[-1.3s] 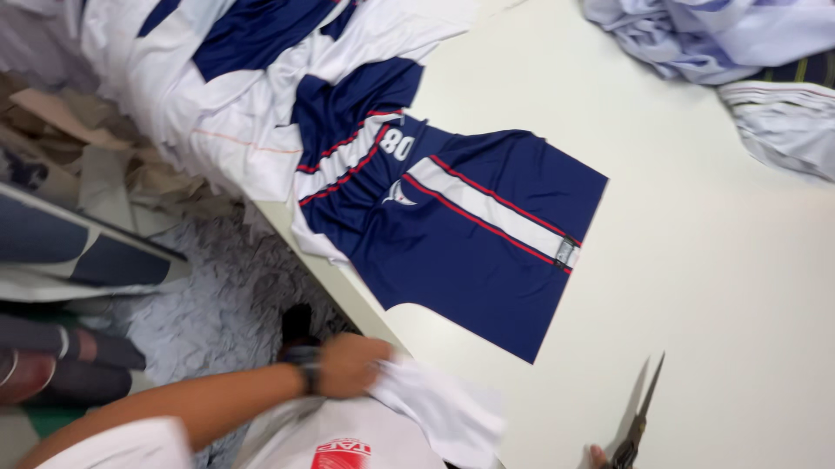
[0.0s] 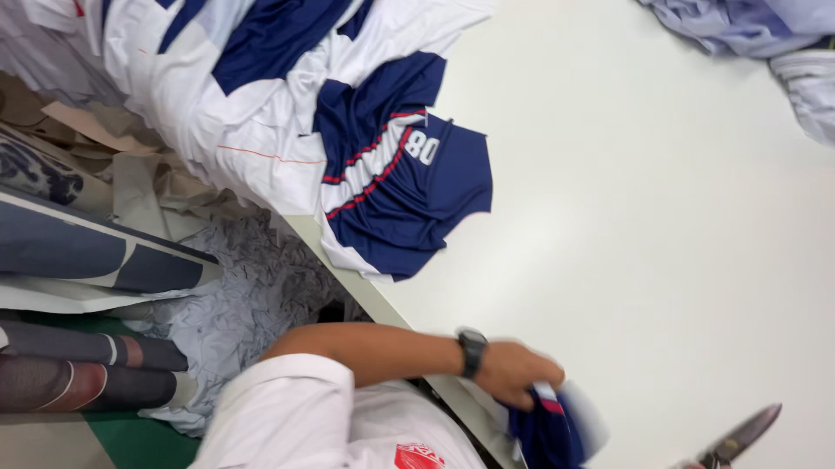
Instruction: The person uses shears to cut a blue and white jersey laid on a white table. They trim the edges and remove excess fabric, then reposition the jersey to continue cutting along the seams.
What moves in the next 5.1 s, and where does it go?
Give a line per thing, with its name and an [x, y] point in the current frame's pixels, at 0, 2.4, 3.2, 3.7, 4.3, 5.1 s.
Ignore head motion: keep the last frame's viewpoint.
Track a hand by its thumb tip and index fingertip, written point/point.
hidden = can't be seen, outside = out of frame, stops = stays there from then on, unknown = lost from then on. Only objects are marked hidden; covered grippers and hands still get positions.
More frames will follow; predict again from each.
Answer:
black-handled shears: hidden hidden [670, 331] [643, 387] [655, 430] [409, 426]
navy striped jersey panel with number 08: [385, 163] outside [672, 233] [652, 263] [647, 274] [649, 313]
left hand: [532, 401]/[553, 386] [713, 56]/[733, 54] [495, 235]/[521, 224] [466, 258]/[485, 235] [451, 272]/[470, 246] [456, 317]/[490, 289]

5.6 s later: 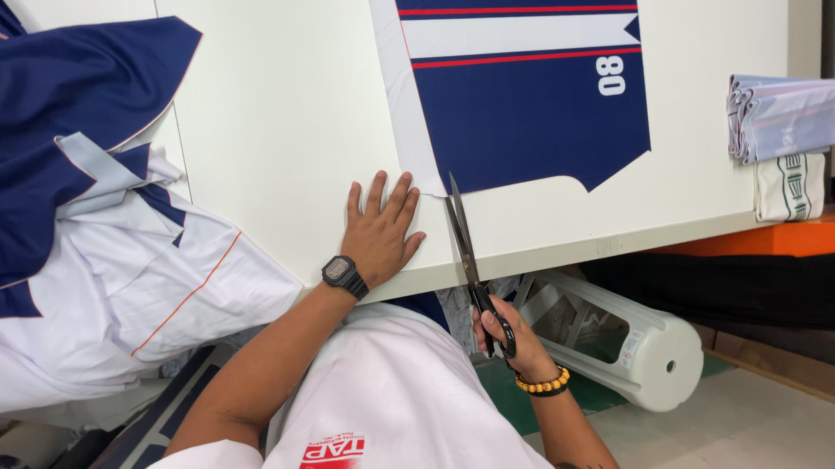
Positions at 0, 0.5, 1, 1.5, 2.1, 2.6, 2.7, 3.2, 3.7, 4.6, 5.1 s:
black-handled shears: [472, 276] [470, 265] [471, 267] [464, 241] [458, 217] [451, 198] [450, 193] [450, 182] [448, 176] [441, 142] [434, 127]
left hand: [420, 235]/[414, 191] [422, 235]/[416, 190] [424, 236]/[417, 190] [424, 237]/[418, 191] [425, 233]/[418, 188] [424, 233]/[416, 188] [423, 233]/[416, 189] [425, 231]/[417, 185] [414, 140]/[401, 99] [410, 128]/[397, 88] [408, 126]/[394, 85]
right hand: [483, 315]/[473, 322] [480, 299]/[473, 308] [475, 299]/[477, 314] [474, 271]/[469, 289] [467, 246]/[464, 268] [463, 223]/[458, 249] [463, 217]/[456, 243] [463, 206]/[454, 230] [460, 202]/[454, 227] [452, 163]/[446, 194] [441, 143]/[441, 175]

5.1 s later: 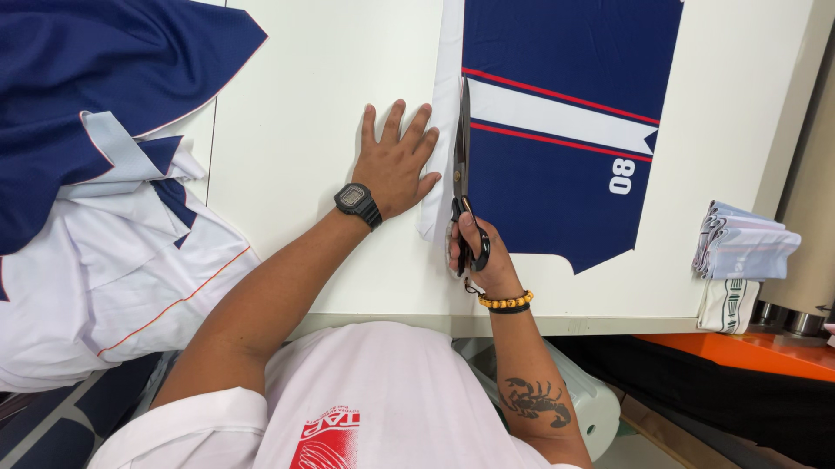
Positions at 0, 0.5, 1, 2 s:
black-handled shears: [462, 189] [464, 162] [464, 160] [470, 122]
left hand: [434, 176]/[432, 132] [434, 176]/[431, 131] [434, 175]/[431, 130] [449, 89]/[444, 58]
right hand: [465, 209]/[454, 234] [474, 180]/[457, 208] [461, 181]/[457, 206] [473, 139]/[465, 170]

